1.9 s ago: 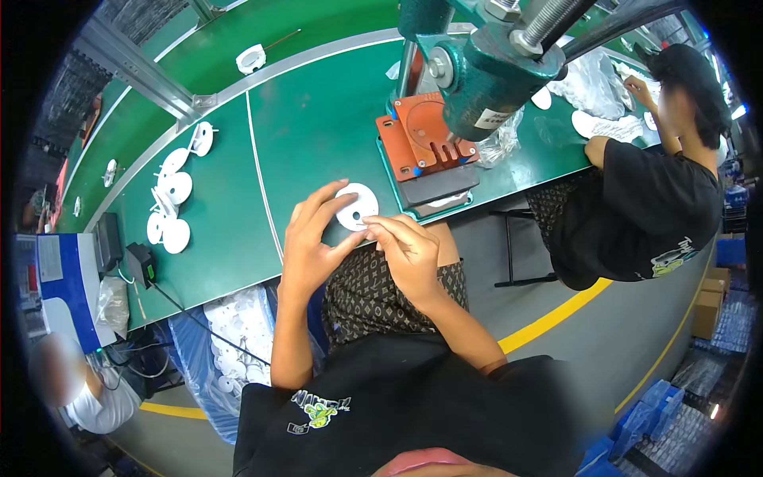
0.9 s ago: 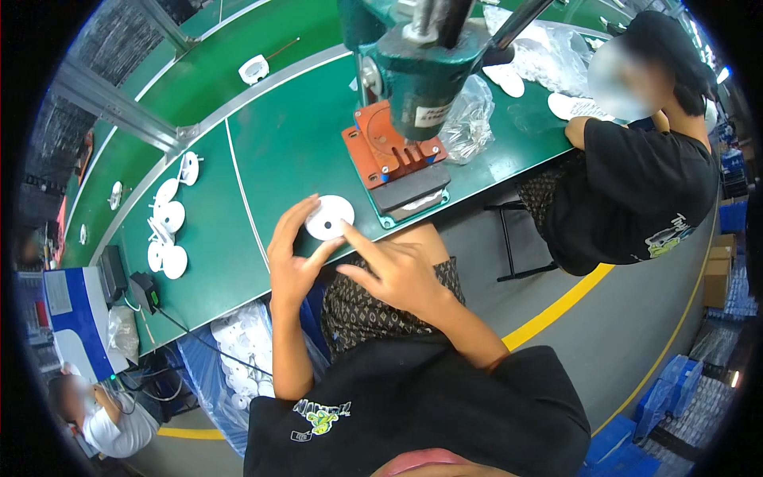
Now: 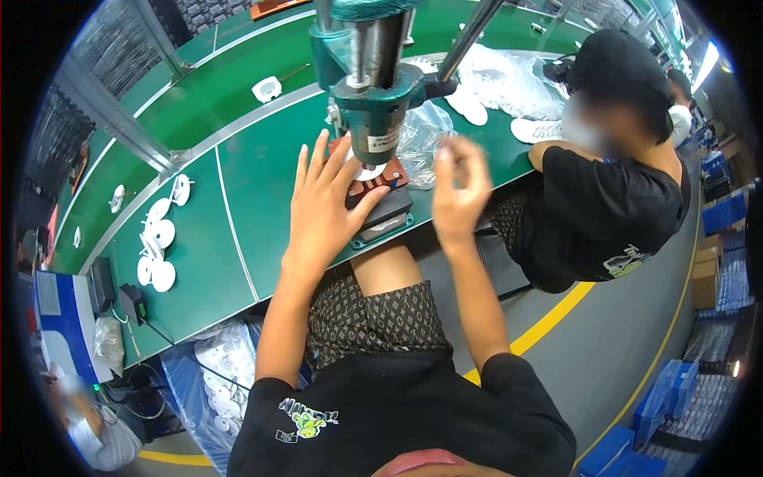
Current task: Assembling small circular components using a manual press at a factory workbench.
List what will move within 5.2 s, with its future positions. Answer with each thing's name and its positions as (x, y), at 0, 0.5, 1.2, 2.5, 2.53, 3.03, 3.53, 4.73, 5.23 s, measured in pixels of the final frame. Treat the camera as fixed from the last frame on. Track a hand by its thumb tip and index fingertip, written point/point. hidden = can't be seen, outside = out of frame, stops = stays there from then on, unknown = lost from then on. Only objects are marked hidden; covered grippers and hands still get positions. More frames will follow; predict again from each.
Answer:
white plastic disc: (366, 166) (368, 161) (373, 158) (483, 121) (483, 121) (479, 115) stops
white plastic disc: (178, 188) (178, 188) (178, 188) (178, 188) (177, 192) (254, 193) (316, 232) (323, 238) (320, 236)
press lever with red knob: (472, 31) (542, 74) (494, 8) stops
small metal pin: hidden hidden hidden hidden hidden hidden hidden (339, 253) (324, 248)
left hand: (379, 191)/(362, 153) (379, 191)/(362, 148) (381, 191)/(364, 153) (170, 196)/(166, 181) (175, 194)/(171, 179) (252, 215)/(249, 195) (317, 252)/(312, 234) (328, 261)/(321, 248) (326, 262)/(318, 244)
right hand: (442, 152)/(445, 141) (690, 104)/(661, 77) (434, 204)/(463, 173) (474, 124)/(487, 114) (472, 125)/(486, 113) (472, 134)/(478, 124) (412, 155)/(414, 148) (347, 258)/(346, 247) (332, 257)/(334, 242)

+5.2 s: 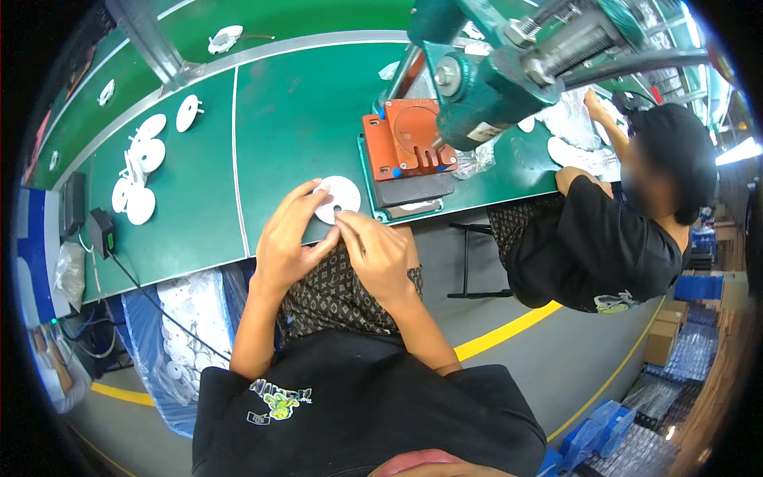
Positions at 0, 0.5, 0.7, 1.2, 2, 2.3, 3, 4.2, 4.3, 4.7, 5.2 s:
white plastic disc: (336, 199) (418, 157) (414, 131) (416, 134) (391, 198) (486, 180) (529, 127) stops
white plastic disc: (187, 113) (187, 113) (187, 113) (187, 113) (187, 113) (187, 113) (249, 116) (344, 196) (344, 195) (347, 195) (351, 206)
press lever with red knob: (644, 63) (644, 63) (644, 63) (643, 92) (643, 64) stops
small metal pin: hidden hidden hidden hidden hidden hidden hidden (475, 154) (475, 162) (444, 194) (361, 216)
left hand: (334, 228)/(333, 207) (411, 193)/(415, 170) (418, 172)/(414, 137) (419, 166)/(413, 111) (413, 227)/(400, 189) (298, 162)/(282, 126) (252, 134)/(253, 108) (342, 216)/(351, 192) (342, 217)/(351, 193) (345, 219)/(351, 195) (349, 229)/(347, 206)
right hand: (344, 225)/(352, 210) (439, 206)/(441, 189) (444, 210)/(445, 194) unknown

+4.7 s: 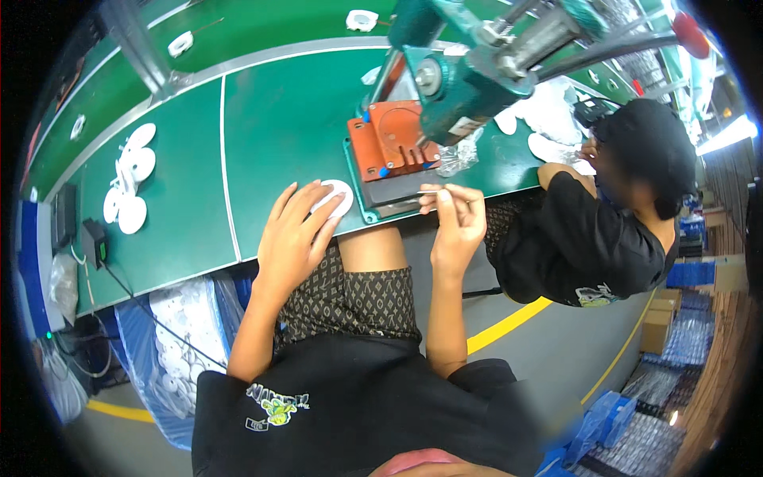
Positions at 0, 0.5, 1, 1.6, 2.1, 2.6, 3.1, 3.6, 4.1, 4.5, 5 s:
white plastic disc: (334, 198) (337, 209) (339, 210) (419, 151) (409, 152) (417, 140) (409, 146) (405, 134) (405, 132) (405, 268) (503, 173)
press lever with red knob: (610, 52) (610, 52) (610, 52) (610, 52) (598, 51) (601, 54) (601, 60) (550, 179) (603, 53) stops
small metal pin: (428, 192) (349, 217) hidden hidden hidden hidden hidden hidden hidden hidden hidden
left hand: (333, 221)/(338, 198) (338, 230)/(335, 208) (334, 234)/(334, 209) (410, 181)/(422, 156) (409, 174)/(409, 141) (416, 168)/(407, 130) (420, 178)/(407, 125) (419, 169)/(412, 118) (398, 166)/(403, 121) (406, 289)/(410, 259) (198, 233)/(192, 208)
right hand: (435, 196)/(443, 189) (357, 224)/(364, 216) (347, 249)/(356, 221) (415, 252)/(416, 239) unknown

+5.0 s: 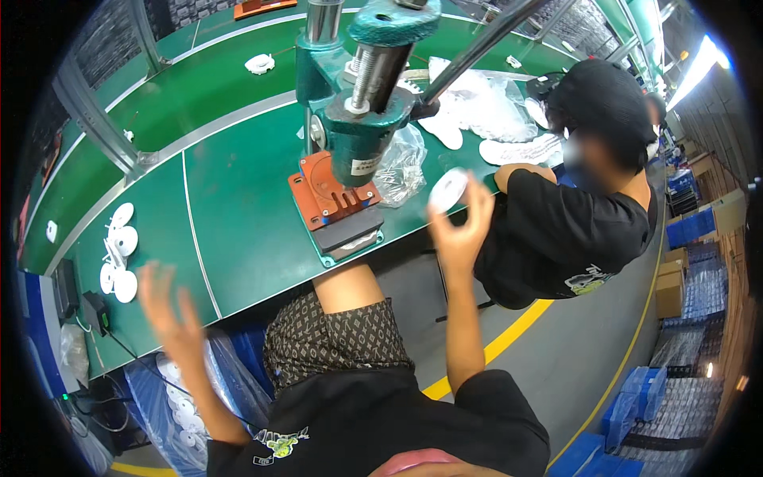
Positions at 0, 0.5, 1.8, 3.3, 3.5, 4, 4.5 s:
white plastic disc: (448, 191) (458, 142) stops
white plastic disc: (125, 285) (146, 284) (290, 242) (303, 259) (305, 259) (300, 259) (369, 187)
left hand: (182, 297)/(173, 276) (142, 295)/(139, 283) (287, 267)/(283, 239) (302, 280)/(293, 262) (303, 281)/(293, 263) (299, 282)/(295, 263) (366, 223)/(359, 189)
right hand: (429, 207)/(465, 177) (447, 149)/(458, 137) (388, 178)/(390, 170) (319, 269)/(323, 263) (318, 270)/(322, 265) (311, 292)/(316, 265) (389, 275)/(393, 258)

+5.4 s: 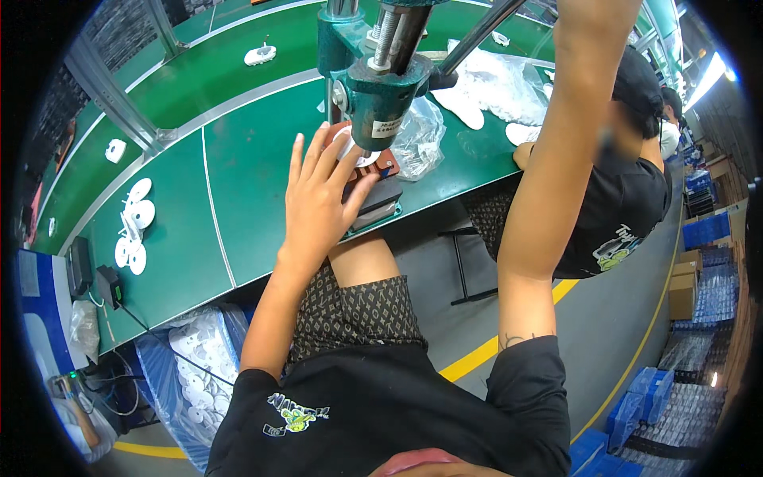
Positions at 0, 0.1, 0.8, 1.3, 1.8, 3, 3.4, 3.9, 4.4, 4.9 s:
white plastic disc: (360, 147) (360, 146) (387, 136) (404, 168) (348, 266) (478, 119) stops
white plastic disc: hidden hidden hidden hidden hidden (160, 241) (280, 218) (285, 221) (292, 221) (298, 221)
press lever with red knob: (489, 24) (485, 28) (528, 64) (493, 21) stops
small metal pin: hidden hidden hidden hidden hidden hidden hidden (412, 176) (309, 232) hidden
left hand: (367, 178)/(356, 151) (370, 184)/(356, 152) (371, 177)/(361, 134) (383, 206)/(367, 161) (338, 280)/(344, 257) (153, 248)/(142, 236) (275, 217)/(272, 199) (290, 242)/(265, 201) (300, 244)/(285, 212) (303, 244)/(293, 219)

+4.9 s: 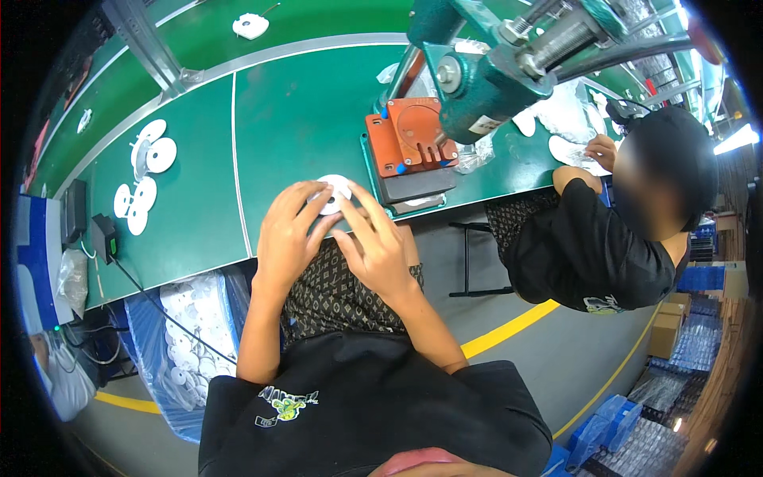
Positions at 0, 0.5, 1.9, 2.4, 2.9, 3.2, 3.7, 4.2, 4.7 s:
white plastic disc: (333, 194) (437, 149) (410, 175) (513, 179) (522, 130) stops
left hand: (332, 220)/(327, 191) (426, 182)/(437, 154) (404, 203)/(407, 169) (314, 295)/(320, 298) (287, 322)/(283, 315) (289, 314)/(284, 297) (297, 328)/(291, 318) (150, 184)/(131, 164) (164, 162)/(165, 142)
right hand: (343, 228)/(350, 201) (412, 257)/(413, 246) (462, 206)/(494, 196) (487, 193)/(514, 180) (508, 133)/(527, 126) (508, 131)/(524, 124) (512, 132)/(530, 127) (521, 130)/(533, 126) (513, 138)/(528, 130)

